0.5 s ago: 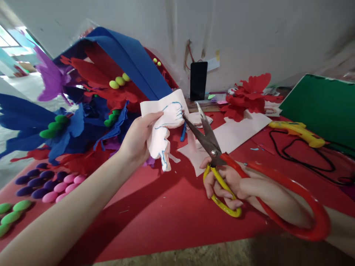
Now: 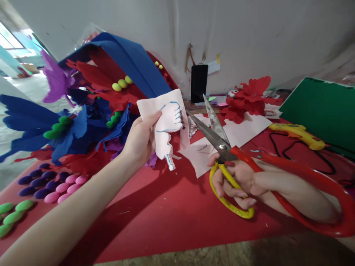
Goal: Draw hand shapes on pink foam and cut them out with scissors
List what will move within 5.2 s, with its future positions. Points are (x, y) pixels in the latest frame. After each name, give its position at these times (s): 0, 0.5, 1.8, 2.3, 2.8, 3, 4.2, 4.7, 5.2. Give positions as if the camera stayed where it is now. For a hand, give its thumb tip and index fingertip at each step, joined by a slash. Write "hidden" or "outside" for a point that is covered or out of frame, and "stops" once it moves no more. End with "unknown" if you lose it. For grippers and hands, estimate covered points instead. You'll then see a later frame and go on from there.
scissors with red and yellow handles: (227, 154) (227, 155) (225, 160) (225, 159) (225, 159) (225, 159) hidden hidden (218, 164)
pink foam shape with blue outline: (165, 122) (167, 126) (163, 127) (163, 127) (168, 132) (170, 133) (187, 148) (187, 154) (189, 157)
left hand: (169, 115)/(167, 117) (164, 119)/(170, 121) (167, 122)/(168, 124) (167, 123)/(169, 127) (167, 122)/(173, 127) (168, 122)/(174, 128) (204, 139)/(199, 135) (201, 137)/(198, 137) (203, 140)/(201, 139)
right hand: (244, 191)/(215, 172) (241, 192)/(223, 183) (227, 202)/(223, 209) unknown

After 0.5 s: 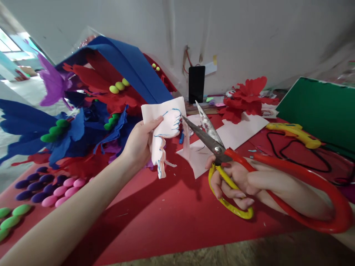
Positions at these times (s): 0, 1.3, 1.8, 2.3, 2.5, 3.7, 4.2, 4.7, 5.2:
scissors with red and yellow handles: (223, 155) (221, 160) (221, 160) (222, 159) (221, 159) hidden hidden (216, 164) (218, 161)
pink foam shape with blue outline: (164, 127) (161, 129) (160, 129) (165, 133) (167, 135) (184, 149) (184, 155) (186, 158) (178, 151)
left hand: (162, 121)/(167, 123) (164, 124)/(165, 126) (164, 124)/(166, 128) (164, 123)/(170, 129) (166, 123)/(171, 129) (200, 140)/(196, 136) (197, 138)/(195, 138) (199, 141)/(198, 140) (198, 136)/(194, 130)
right hand: (236, 192)/(219, 184) (224, 202)/(221, 209) unknown

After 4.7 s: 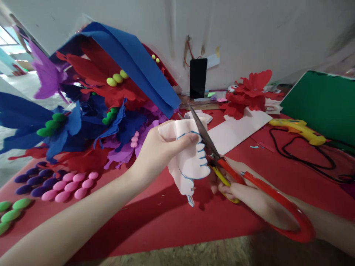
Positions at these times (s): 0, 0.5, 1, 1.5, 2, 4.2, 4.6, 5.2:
scissors with red and yellow handles: (216, 160) (219, 157) (220, 160) (220, 160) (225, 141) hidden (219, 156) (221, 157)
pink foam shape with blue outline: (186, 153) (178, 146) (174, 151) (173, 151) (182, 118) (177, 120) (178, 122) (178, 124)
left hand: (200, 136)/(199, 134) (199, 130)/(194, 124) (196, 137)/(200, 132) (194, 138)/(190, 136) (185, 131)/(175, 132) (188, 130)/(186, 140) (190, 130)/(184, 135) (191, 135)/(190, 143)
right hand: (217, 186)/(208, 183) (225, 187)/(213, 182) (223, 181)/(212, 174) (227, 181)/(210, 172) (225, 176)/(205, 159) unknown

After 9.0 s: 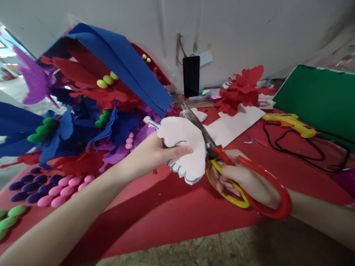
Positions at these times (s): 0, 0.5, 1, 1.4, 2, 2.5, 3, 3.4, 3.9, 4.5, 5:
scissors with red and yellow handles: (213, 151) (231, 137) (233, 146) (239, 142) stops
pink foam shape with blue outline: (183, 146) (177, 135) (168, 127) (189, 170) (188, 172) (187, 173) (190, 169) (195, 160) (201, 160) (207, 150) (209, 144)
pink foam offcut: hidden (209, 163) (209, 163) (202, 149) (202, 145) (225, 108) (270, 102) (267, 103) stops
left hand: (196, 147)/(192, 150) (190, 137)/(184, 144) (181, 123)/(178, 123) (200, 168)/(195, 173) (199, 170)/(189, 177) (197, 170)/(189, 176) (200, 163)/(194, 172) (201, 160)/(195, 166) (192, 149)/(193, 159) (192, 153)/(199, 166) (177, 149)/(195, 171)
right hand: (217, 175)/(219, 184) (230, 148)/(235, 150) (222, 146)/(224, 138) (201, 178)/(191, 143) (204, 151)/(198, 149) (234, 118)/(228, 114) (265, 87)/(272, 84) (206, 124)/(204, 130) (200, 145)/(200, 149) (225, 138)/(220, 148) (226, 136)/(225, 147)

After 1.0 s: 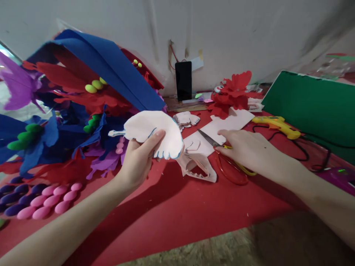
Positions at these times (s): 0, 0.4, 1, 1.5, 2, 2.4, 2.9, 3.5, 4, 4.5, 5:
pink foam shape with blue outline: (157, 133) (179, 175) (178, 177) (178, 178) (180, 174) (185, 164) (191, 165) (194, 156) (196, 149) (203, 163) (183, 177)
pink foam offcut: (197, 166) (193, 153) (193, 149) (214, 112) (258, 106) (256, 107) stops
left hand: (168, 129)/(167, 129) (189, 173)/(184, 178) (188, 175)/(178, 182) (186, 175)/(180, 181) (189, 168)/(184, 176) (190, 165)/(186, 171) (182, 154)/(184, 163) (177, 159)/(184, 172) (163, 155)/(179, 178) (191, 162)/(186, 146) (191, 158)/(193, 159)
right hand: (213, 149)/(215, 142) (192, 182)/(183, 147) (196, 155)/(190, 153) (223, 122)/(217, 119) (253, 91)/(259, 89) (195, 129)/(194, 134) (190, 150)/(190, 153) (212, 143)/(205, 153) (213, 141)/(210, 152) (203, 155)/(203, 166) (192, 157)/(190, 162)

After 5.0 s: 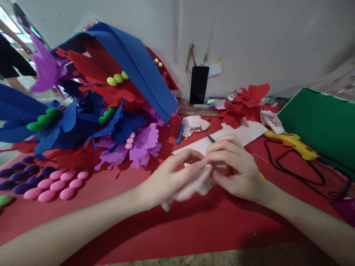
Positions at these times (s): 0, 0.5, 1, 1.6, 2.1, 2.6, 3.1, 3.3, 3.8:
scissors with red and yellow handles: (230, 163) (230, 163) (230, 163) (230, 163) (230, 163) (230, 163) (237, 160) (240, 158) (268, 150)
pink foam shape with blue outline: (194, 183) (188, 200) (187, 202) (196, 168) (209, 128) (202, 125) stops
left hand: (206, 164)/(207, 165) (192, 167)/(197, 168) (186, 181)/(193, 185) (197, 171)/(191, 177) (196, 165)/(200, 174) (194, 170)/(195, 182) (195, 183)/(206, 172) (193, 174)/(202, 169) (211, 165)/(209, 158)
right hand: (207, 164)/(205, 168) (200, 165)/(199, 165) (207, 194)/(194, 189) (200, 162)/(198, 162) (213, 125)/(210, 126) (210, 128)/(215, 129) (221, 156)/(226, 156) (223, 157)/(228, 156) (241, 143)/(241, 148)

